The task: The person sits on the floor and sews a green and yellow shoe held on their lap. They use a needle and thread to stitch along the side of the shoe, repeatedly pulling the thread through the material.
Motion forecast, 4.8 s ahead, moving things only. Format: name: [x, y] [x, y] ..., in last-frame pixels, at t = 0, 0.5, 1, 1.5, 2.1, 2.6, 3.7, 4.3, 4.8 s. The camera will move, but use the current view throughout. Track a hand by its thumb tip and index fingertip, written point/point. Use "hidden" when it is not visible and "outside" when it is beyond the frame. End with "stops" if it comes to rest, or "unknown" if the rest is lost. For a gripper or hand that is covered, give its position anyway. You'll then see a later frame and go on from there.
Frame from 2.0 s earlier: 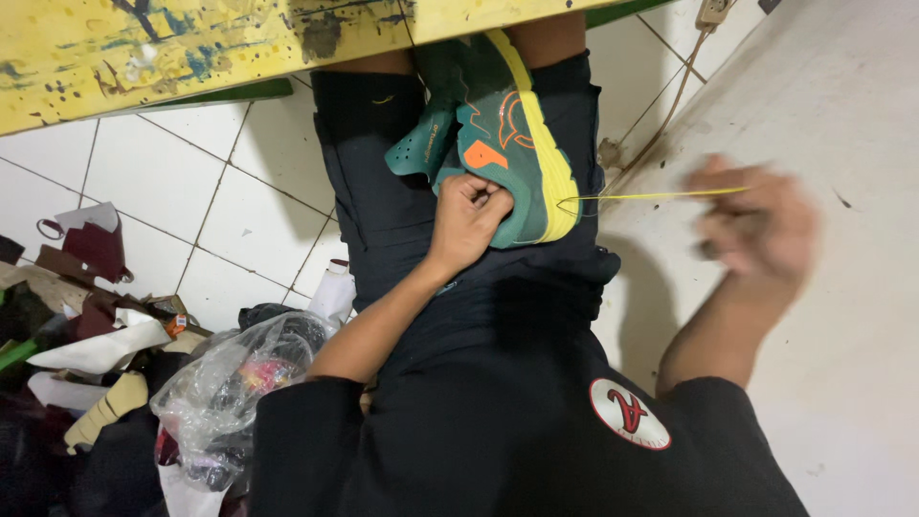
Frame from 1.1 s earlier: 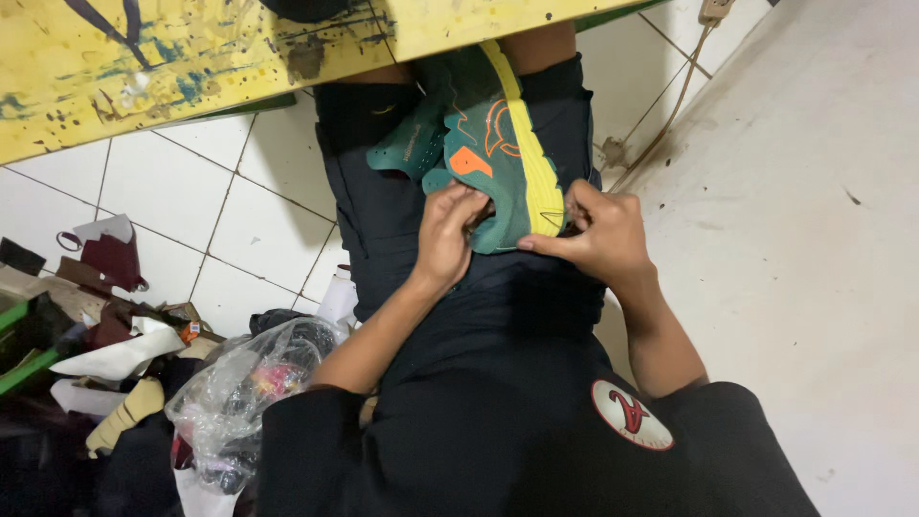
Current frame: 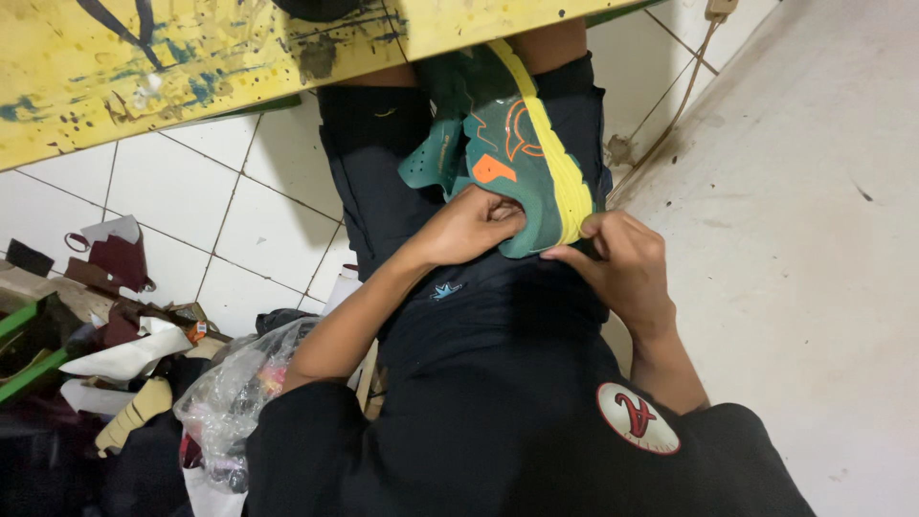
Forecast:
wooden-handled stitching awl: [589, 248] [571, 247] [630, 221] [622, 265] [600, 271] [596, 268] hidden hidden hidden
left hand: [521, 219]/[528, 219] [513, 215]/[517, 205] [524, 244]/[504, 242] [536, 238]/[494, 247] [536, 235]/[498, 248] [540, 234]/[497, 249] [542, 220]/[538, 227] [529, 179]/[539, 162] [544, 200]/[552, 190]
right hand: [545, 249]/[586, 229] [534, 251]/[564, 241] [637, 188]/[658, 182] [599, 243]/[593, 220] [580, 254]/[567, 232] [580, 248]/[564, 234] [619, 227]/[604, 216] [616, 226]/[584, 182] [614, 225]/[590, 187]

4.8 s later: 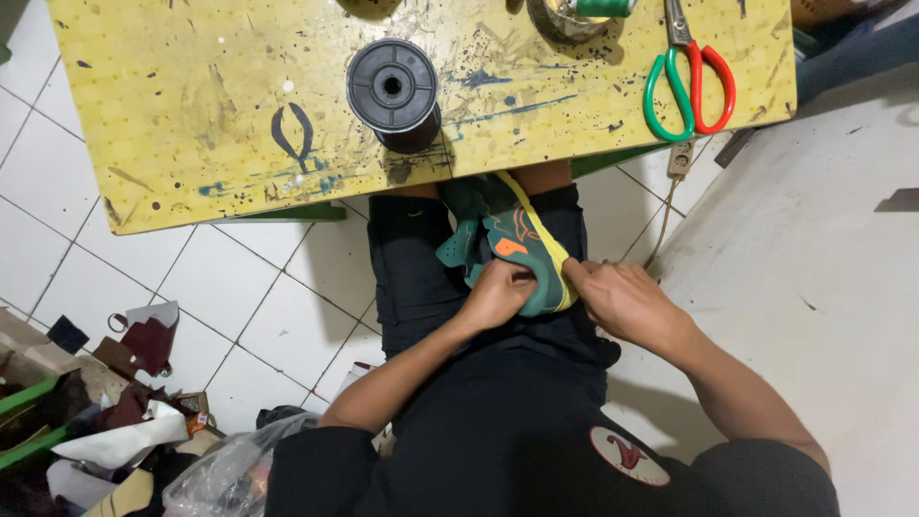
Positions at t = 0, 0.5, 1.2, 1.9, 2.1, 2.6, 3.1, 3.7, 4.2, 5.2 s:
green and yellow shoe: [520, 241] [522, 241] [527, 240] [531, 238] [526, 240] [535, 235] [539, 233] [540, 230] [534, 237] [543, 236]
wooden-handled stitching awl: hidden hidden [608, 314] [608, 313] [619, 311] [642, 307] [627, 297] [605, 282] [608, 285] [623, 308]
yellow sewing thread: hidden hidden hidden hidden hidden [606, 273] [591, 280] [589, 261] [583, 272] [609, 281]
left hand: [543, 282]/[549, 276] [545, 277]/[549, 261] [544, 274]/[526, 290] [537, 277]/[521, 287] [533, 274]/[516, 285] [536, 260]/[533, 266] [541, 260]/[529, 273] [530, 264]/[516, 295] [517, 277]/[527, 273] [546, 272]/[552, 263]
right hand: [595, 296]/[576, 268] [578, 280]/[602, 285] [604, 277]/[602, 281] [588, 272]/[580, 266] [577, 273]/[571, 268] [632, 284]/[644, 304] [604, 298]/[607, 283] [565, 293]/[601, 264] [563, 297]/[588, 253] [582, 316]/[592, 279]

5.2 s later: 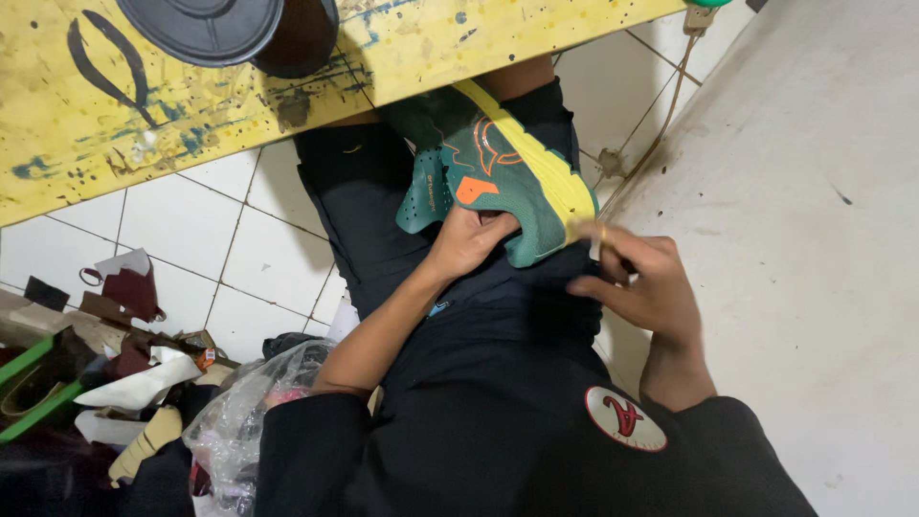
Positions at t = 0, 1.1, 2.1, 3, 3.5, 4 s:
wooden-handled stitching awl: [617, 264] [577, 250] [616, 276] [610, 263] hidden hidden
yellow sewing thread: [599, 234] [577, 228] hidden hidden hidden hidden
left hand: [521, 214]/[527, 202] [505, 224]/[502, 227] [529, 254]/[501, 262] [543, 249]/[498, 264] [542, 240]/[502, 257] [518, 230]/[519, 245]
right hand: [566, 276]/[577, 229] [533, 255]/[581, 254] [575, 255]/[578, 239] [592, 242]/[572, 237] [575, 237]/[588, 244] [572, 233]/[579, 225]

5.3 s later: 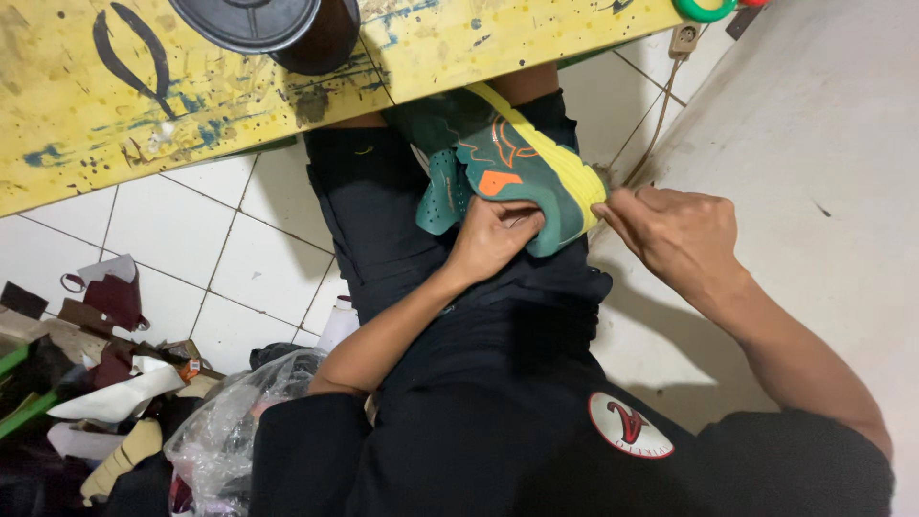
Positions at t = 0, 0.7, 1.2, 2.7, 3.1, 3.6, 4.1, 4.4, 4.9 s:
green and yellow shoe: [520, 164] [506, 175] [507, 177] [479, 192] [479, 192] [471, 194] [476, 190] [479, 182] [499, 166]
wooden-handled stitching awl: hidden [635, 251] [679, 284] hidden [607, 222] [585, 239] [596, 238] [595, 224] [584, 220]
yellow sewing thread: hidden hidden [622, 212] [567, 257] [566, 251] hidden hidden hidden hidden
left hand: [544, 214]/[553, 205] [544, 220]/[540, 190] [536, 221]/[527, 190] [399, 233]/[406, 223] [426, 226]/[434, 220] [442, 218]/[451, 217] [497, 203]/[509, 205] [503, 201]/[516, 204] [495, 191]/[498, 226]
right hand: [599, 208]/[630, 215] [640, 208]/[637, 218] [678, 277]/[648, 199] [595, 254]/[598, 246] [599, 194]/[592, 168] [519, 260]/[546, 209] [523, 263]/[553, 191] [542, 227]/[578, 164] [527, 255]/[561, 166]

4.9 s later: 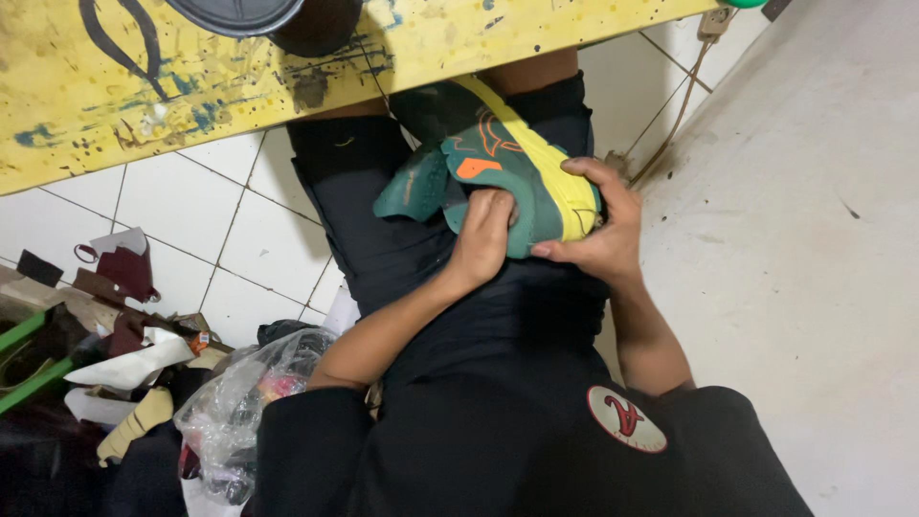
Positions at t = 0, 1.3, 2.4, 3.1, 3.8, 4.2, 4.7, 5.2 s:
wooden-handled stitching awl: [596, 223] hidden hidden [657, 209] [634, 269] [638, 270] [637, 266] hidden
left hand: [504, 187]/[505, 223] [523, 207]/[518, 231] [527, 234]/[512, 246] [526, 231]/[526, 244] [519, 234]/[522, 226] [518, 231]/[524, 221] [529, 234]/[530, 236] [524, 240]/[535, 238]
right hand: [534, 256]/[574, 164] [557, 240]/[593, 199] [553, 263]/[594, 253] [694, 172]/[685, 151] [603, 253]/[597, 232] [608, 249]/[599, 232] [618, 247]/[602, 239] [594, 242]/[608, 253]

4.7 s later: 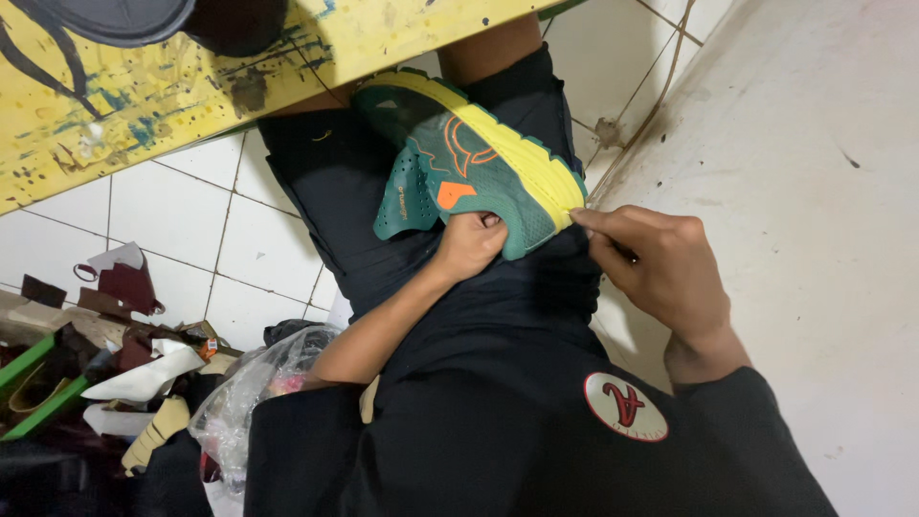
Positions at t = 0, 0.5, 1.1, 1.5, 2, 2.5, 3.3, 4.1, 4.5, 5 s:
wooden-handled stitching awl: [615, 246] hidden hidden hidden hidden hidden hidden hidden [735, 229] [623, 254]
yellow sewing thread: hidden hidden hidden hidden hidden hidden hidden hidden [637, 195] [598, 202]
left hand: [511, 218]/[513, 220] [508, 224]/[519, 220] [503, 216]/[507, 186] [514, 198]/[513, 173] [537, 209]/[534, 195] [519, 198]/[519, 185] [518, 204]/[520, 204] [538, 210]/[541, 199] [540, 200]/[543, 191] [518, 204]/[518, 214]
right hand: [594, 227]/[576, 220] [571, 223]/[586, 234] [587, 215]/[595, 220] [598, 226]/[585, 222] [615, 199]/[617, 205] [583, 220]/[599, 221] [565, 210]/[599, 229] [593, 206]/[620, 223] [665, 201]/[709, 198] [631, 207]/[624, 219]

